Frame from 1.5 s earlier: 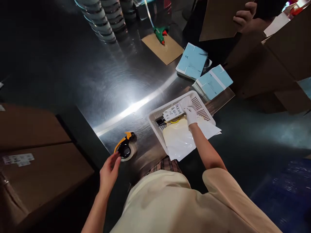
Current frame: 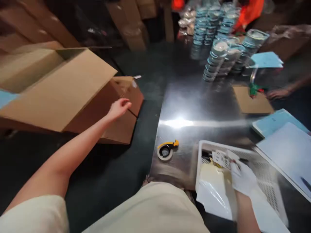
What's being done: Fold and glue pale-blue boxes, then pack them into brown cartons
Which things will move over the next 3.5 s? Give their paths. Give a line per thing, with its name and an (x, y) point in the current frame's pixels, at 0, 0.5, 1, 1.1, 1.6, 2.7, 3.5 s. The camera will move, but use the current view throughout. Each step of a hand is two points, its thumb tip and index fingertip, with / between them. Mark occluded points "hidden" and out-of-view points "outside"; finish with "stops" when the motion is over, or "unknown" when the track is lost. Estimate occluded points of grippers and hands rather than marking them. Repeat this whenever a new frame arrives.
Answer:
white handwritten label: (222, 159) (226, 169) (228, 176) (232, 182) (252, 204) (238, 178) (241, 192)
left hand: (145, 109)/(143, 108) (237, 168)/(230, 164) (211, 163)/(213, 159) (210, 164)/(215, 160) (236, 179)/(246, 179) (249, 176)/(246, 179) (216, 159)/(225, 160)
right hand: (230, 162)/(230, 161) (238, 171)/(236, 168) (242, 182)/(240, 177) (248, 189)/(246, 184) (280, 224)/(276, 219) (247, 177)/(244, 172) (259, 200)/(256, 197)

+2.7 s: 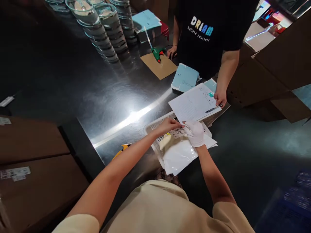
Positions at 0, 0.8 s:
white handwritten label: (179, 131) (184, 139)
left hand: (182, 125)/(183, 127) (162, 128)/(169, 124)
right hand: (183, 125)/(181, 123) (193, 135)/(192, 134)

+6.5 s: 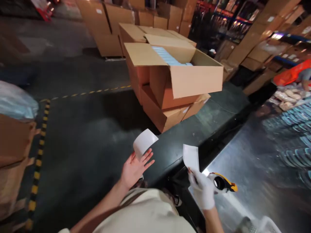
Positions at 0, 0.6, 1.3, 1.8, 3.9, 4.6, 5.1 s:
white handwritten label: (191, 157) (122, 138) (109, 94) (101, 81) hidden hidden hidden
white handwritten label: (145, 142) (98, 132) (91, 87) (89, 67) (108, 68) (111, 74) (116, 74)
left hand: (137, 149)/(144, 148) (91, 136)/(104, 132) (83, 86)/(97, 87) (80, 63)/(92, 70) (109, 64)/(109, 71) (108, 69)/(109, 75) (113, 69)/(114, 71)
right hand: (192, 171)/(187, 168) (122, 140)/(120, 139) (106, 102)/(108, 102) (104, 78)/(109, 84) unknown

